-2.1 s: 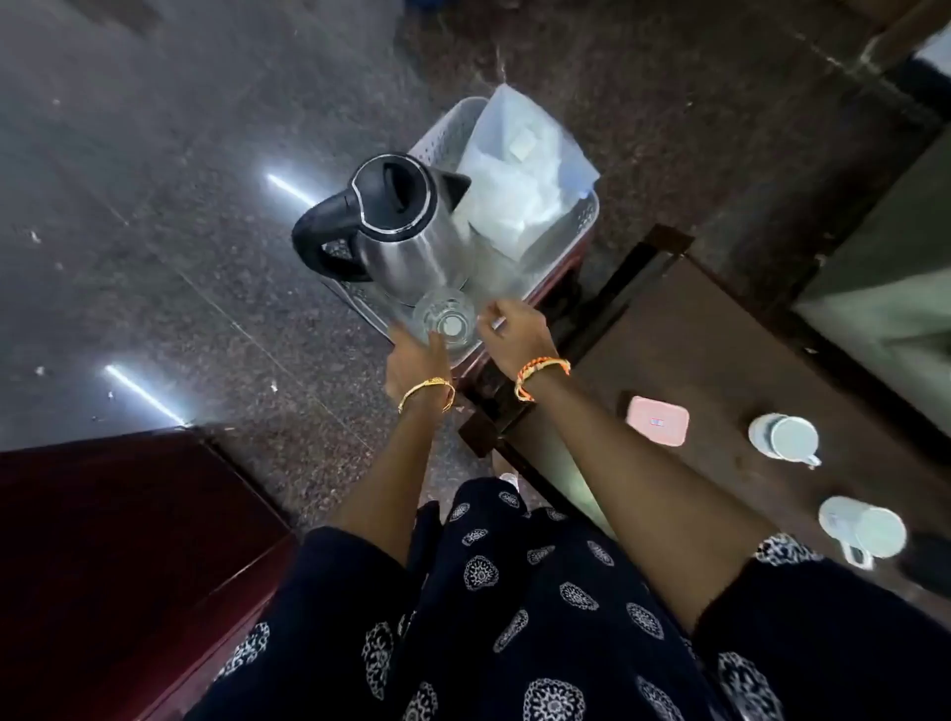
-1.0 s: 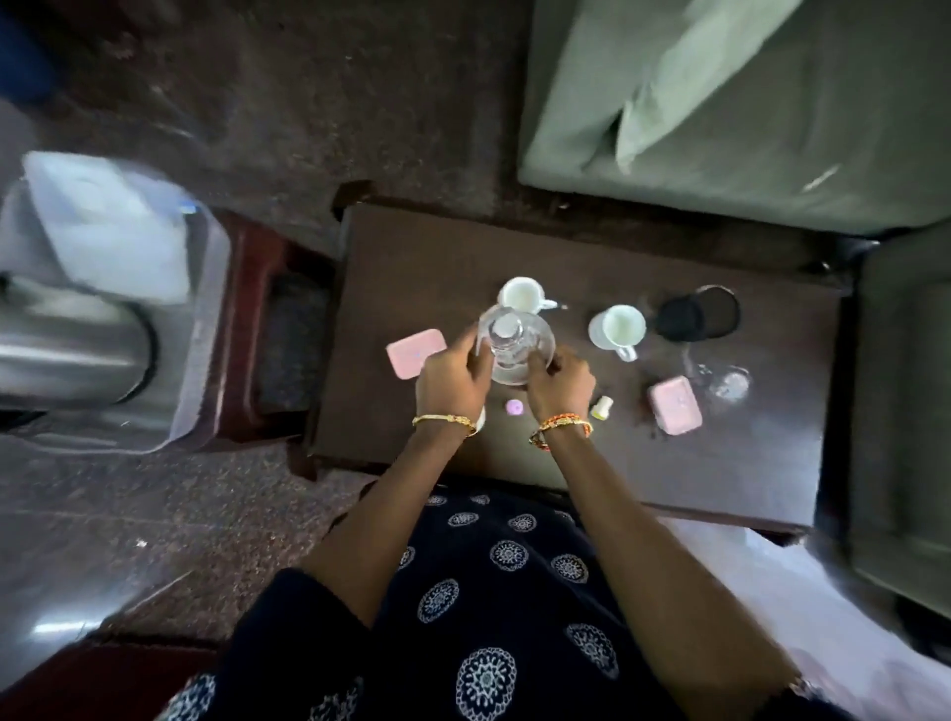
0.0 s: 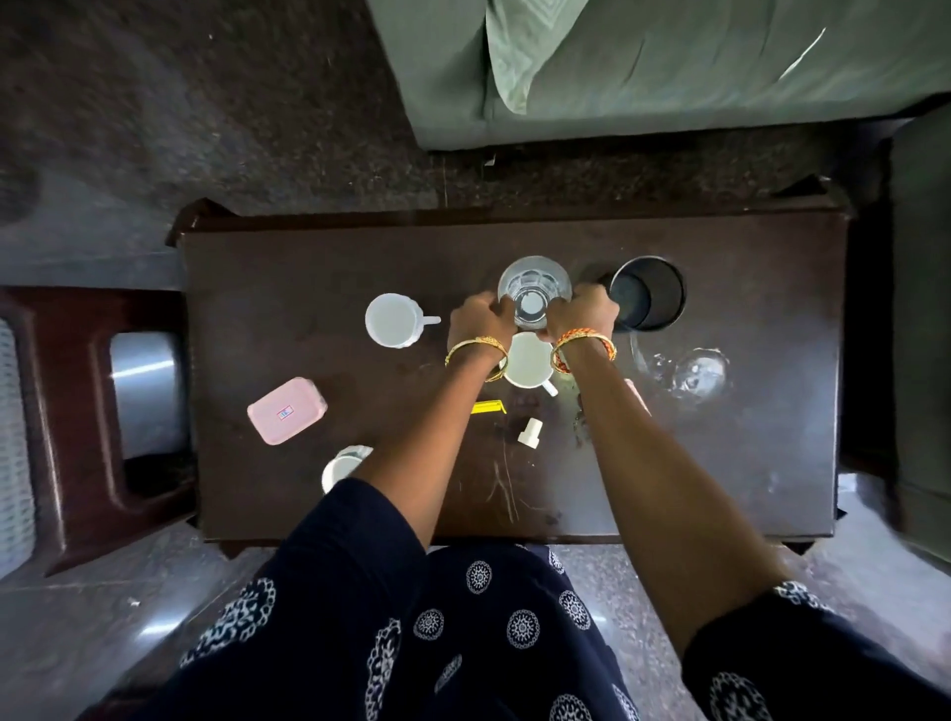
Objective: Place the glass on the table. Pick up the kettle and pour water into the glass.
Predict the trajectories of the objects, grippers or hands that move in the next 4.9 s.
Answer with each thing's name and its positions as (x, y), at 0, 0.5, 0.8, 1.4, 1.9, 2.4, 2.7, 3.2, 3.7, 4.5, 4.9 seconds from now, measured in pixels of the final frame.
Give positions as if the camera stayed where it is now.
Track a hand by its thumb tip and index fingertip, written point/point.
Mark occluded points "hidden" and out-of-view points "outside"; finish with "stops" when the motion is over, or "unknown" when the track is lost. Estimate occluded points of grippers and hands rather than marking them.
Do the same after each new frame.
steel kettle with black handle: outside outside outside outside outside outside outside outside (263, 427) (616, 393) (608, 370)
left hand: (507, 297)/(506, 315) (519, 292)/(508, 298) (462, 333)/(466, 333) outside outside outside outside outside (3, 542)/(34, 547) (468, 475)/(473, 489) (414, 462)/(421, 464)
right hand: (560, 307)/(559, 311) (566, 297)/(569, 300) (566, 332)/(573, 331) (88, 500)/(115, 521) outside outside outside outside outside (662, 438)/(640, 508) (598, 340)/(598, 402)

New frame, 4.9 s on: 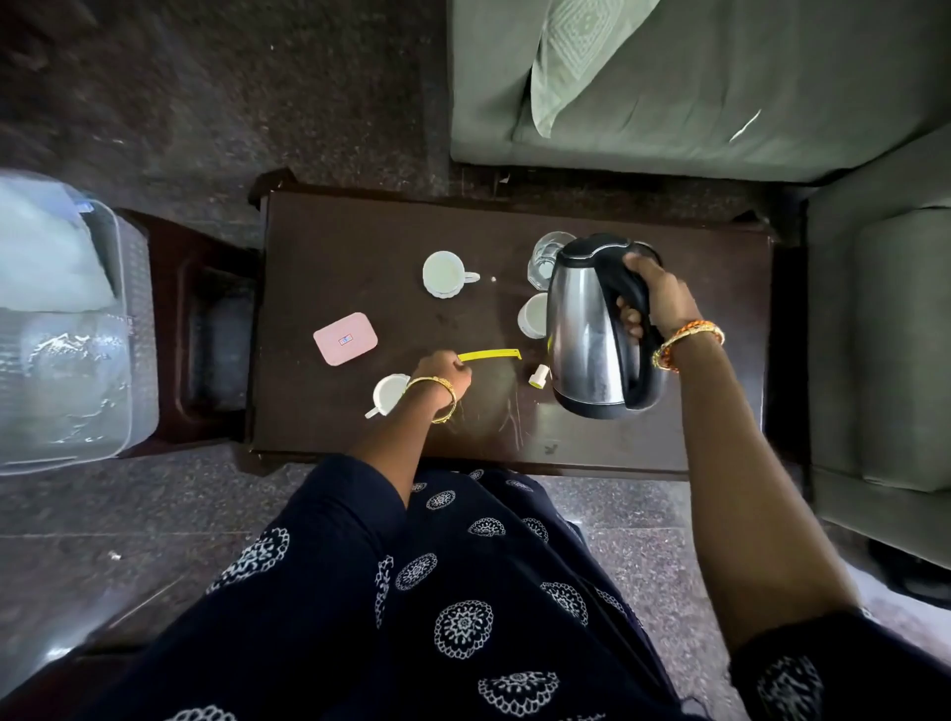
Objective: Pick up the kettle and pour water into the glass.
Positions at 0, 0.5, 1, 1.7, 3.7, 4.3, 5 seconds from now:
steel kettle with black handle: (603, 327) (600, 317) (607, 315) (612, 335) (616, 340) (616, 336) (588, 361)
left hand: (465, 368)/(466, 375) (446, 358)/(458, 365) (455, 358)/(462, 366) (449, 374)/(459, 381) (567, 355)/(549, 373) (596, 383)/(566, 362) (548, 386)/(534, 373)
right hand: (621, 257)/(615, 303) (612, 232)/(612, 276) (607, 220)/(613, 265) (618, 235)/(620, 278) (635, 233)/(638, 274) (632, 238)/(634, 283) (623, 345)/(611, 383)

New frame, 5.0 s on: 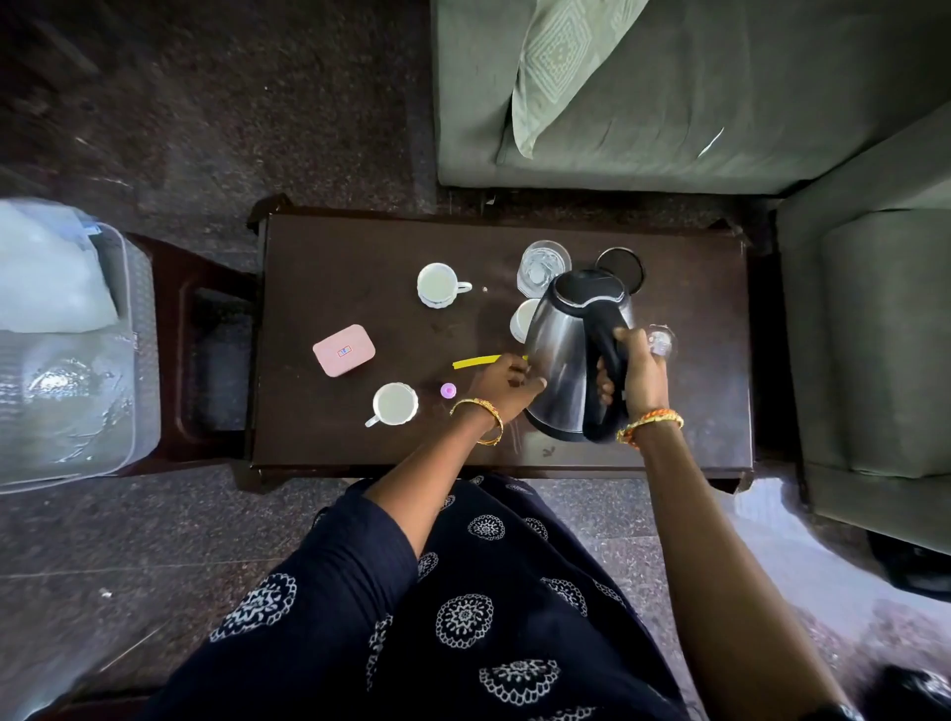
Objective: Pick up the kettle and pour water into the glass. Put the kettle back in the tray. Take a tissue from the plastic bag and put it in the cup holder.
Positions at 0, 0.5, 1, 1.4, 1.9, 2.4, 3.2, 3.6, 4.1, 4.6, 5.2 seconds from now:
steel kettle with black handle: (580, 354) (439, 348) (51, 346) outside outside outside stops
clear plastic bag with blue zip: (52, 268) (52, 268) (52, 268) (52, 268) (52, 268) (52, 268) (25, 239) (201, 350) (388, 358) (498, 388) (548, 389)
left hand: (543, 381)/(529, 370) (357, 378)/(357, 375) (48, 476)/(31, 525) (49, 479)/(63, 478) (13, 485)/(26, 485) (115, 425)/(122, 424) outside/(6, 308) (102, 325)/(147, 358) (345, 328)/(365, 351) (494, 361)/(518, 387) (514, 364)/(507, 376)
right hand: (611, 332)/(602, 369) (402, 331)/(409, 382) outside outside outside (47, 346)/(32, 364) (18, 280)/(25, 276) (208, 410)/(217, 394) (397, 440)/(400, 408) (495, 382)/(510, 380) (603, 388)/(625, 382)

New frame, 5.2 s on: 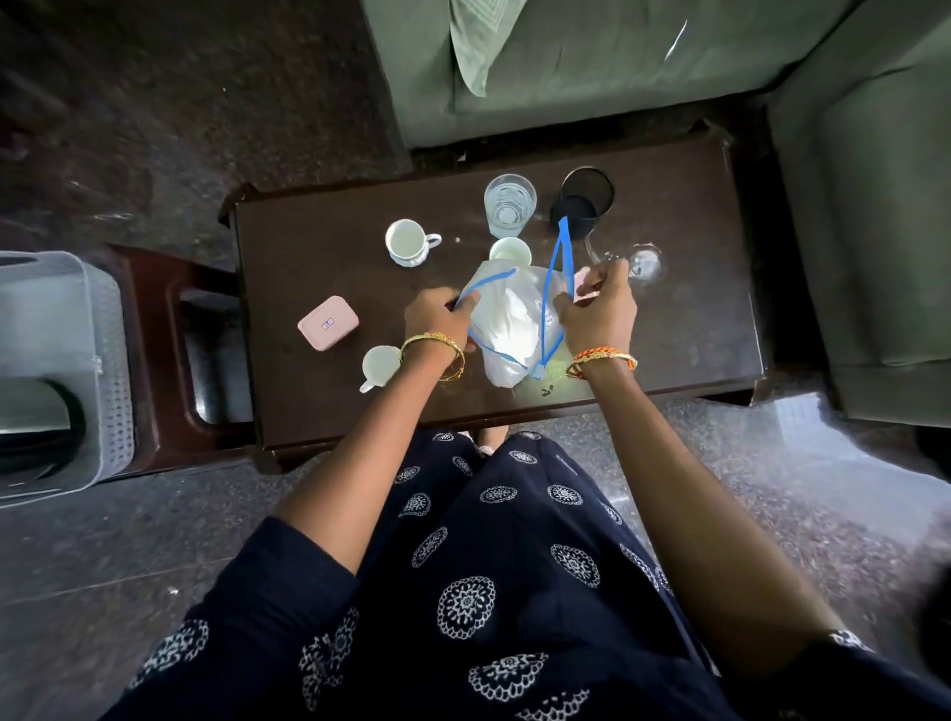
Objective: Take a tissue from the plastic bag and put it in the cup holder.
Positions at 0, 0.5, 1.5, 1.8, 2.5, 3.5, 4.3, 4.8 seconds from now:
clear plastic bag with blue zip: (516, 315) (499, 255) (490, 322) (506, 310) (669, 328) (675, 296) stops
white paper tissues: (510, 315) (475, 271) (487, 311) (525, 305) (767, 302) (733, 312) (620, 288) (584, 279)
left hand: (473, 293)/(471, 308) (461, 272)/(458, 291) (455, 286)/(451, 309) (469, 304)/(470, 319) (624, 312)/(614, 307) (717, 282)/(727, 281) (610, 284)/(641, 265) (555, 280)/(571, 266)
right hand: (566, 301)/(585, 289) (466, 295)/(465, 283) (496, 322)/(500, 332) (537, 329)/(538, 318) (809, 297)/(776, 286) (741, 283)/(736, 293) (616, 279)/(635, 284) (609, 270)/(602, 268)

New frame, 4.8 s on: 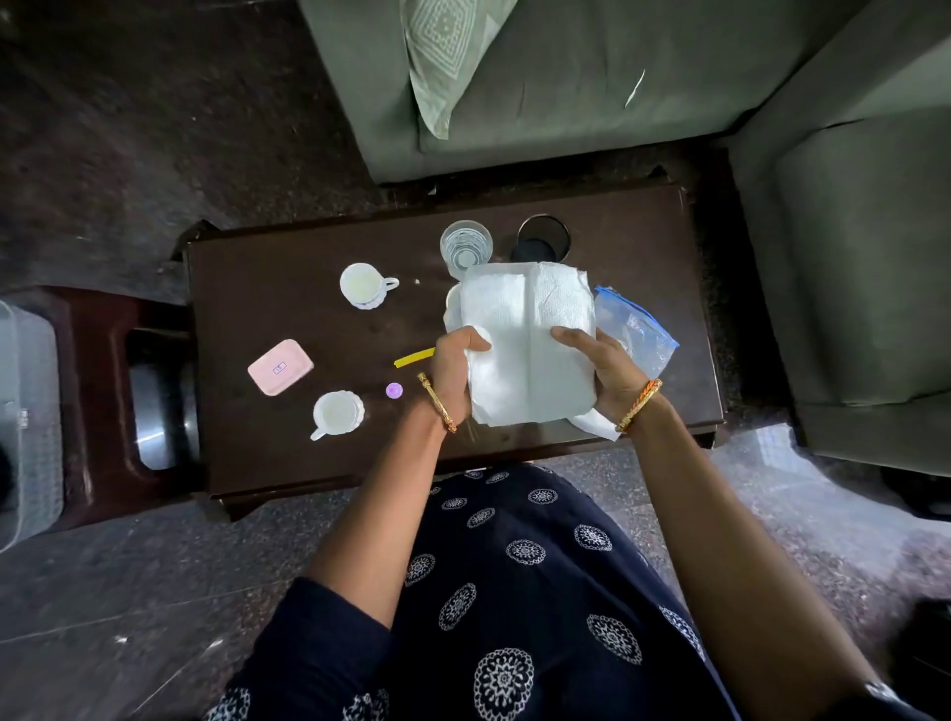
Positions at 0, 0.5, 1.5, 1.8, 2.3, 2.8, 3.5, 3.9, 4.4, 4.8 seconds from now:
white paper tissues: (525, 342) (538, 335) (581, 297) (587, 300) (585, 313) (572, 357) (574, 204) (561, 205) (546, 229) (548, 229)
left hand: (493, 345)/(511, 329) (501, 331)/(509, 325) (599, 284)/(576, 288) (578, 279)/(574, 300) (536, 273)/(509, 255) (578, 351)/(575, 334) (541, 230)/(533, 225) (532, 221)/(519, 215) (529, 248)/(525, 243) (529, 243)/(521, 236)
right hand: (550, 334)/(545, 328) (552, 335)/(545, 332) (572, 315)/(577, 305) (578, 303)/(576, 288) (594, 305)/(598, 298) (564, 349)/(576, 327) (567, 223)/(579, 212) (559, 220)/(567, 204) (555, 247)/(556, 238) (551, 245)/(573, 228)

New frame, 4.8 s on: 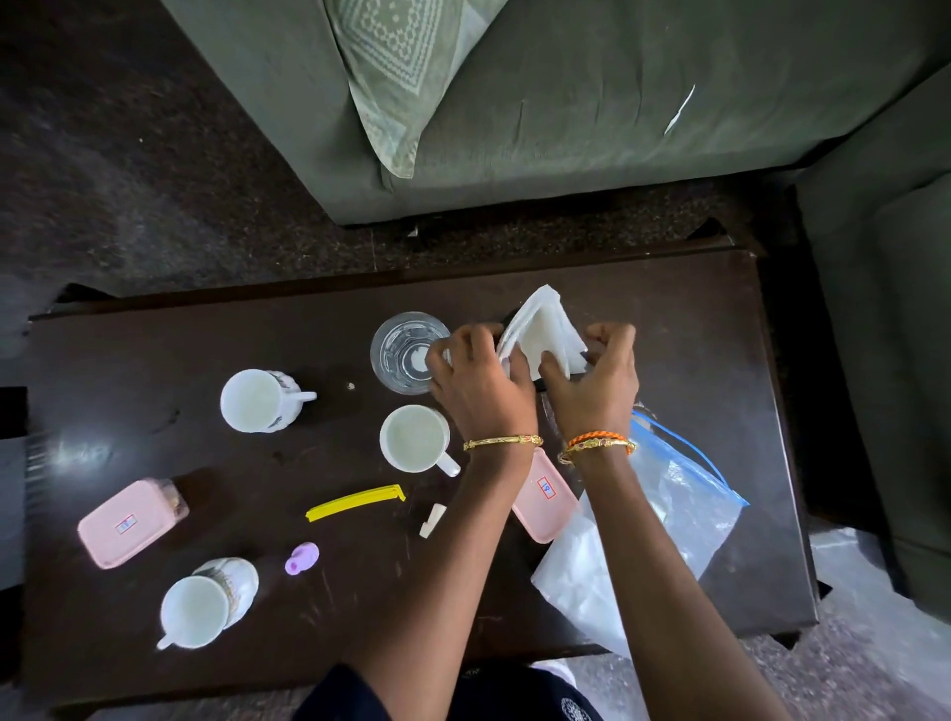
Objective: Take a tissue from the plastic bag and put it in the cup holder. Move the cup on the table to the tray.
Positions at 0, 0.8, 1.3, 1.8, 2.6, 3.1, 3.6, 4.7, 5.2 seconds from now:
clear plastic bag with blue zip: (646, 528) (646, 528) (652, 527) (673, 543) (673, 531) (673, 531) (673, 531) hidden hidden
white cup with scalloped rim: (260, 401) (260, 401) (260, 401) (260, 401) (260, 401) (260, 401) (248, 423) outside hidden
white mug with red print: (416, 439) (416, 439) (416, 439) (416, 439) (416, 439) (410, 433) (342, 452) outside outside
left hand: (512, 351)/(499, 339) (491, 428)/(480, 407) (585, 574)/(555, 565) (630, 550)/(600, 544) (536, 565)/(522, 572) (249, 398)/(241, 427) (234, 447)/(239, 423) outside unknown
right hand: (547, 354)/(582, 331) (570, 421)/(589, 417) (694, 569)/(706, 588) (714, 569)/(733, 592) (653, 539)/(660, 519) (425, 445)/(445, 436) (377, 460)/(373, 466) outside outside

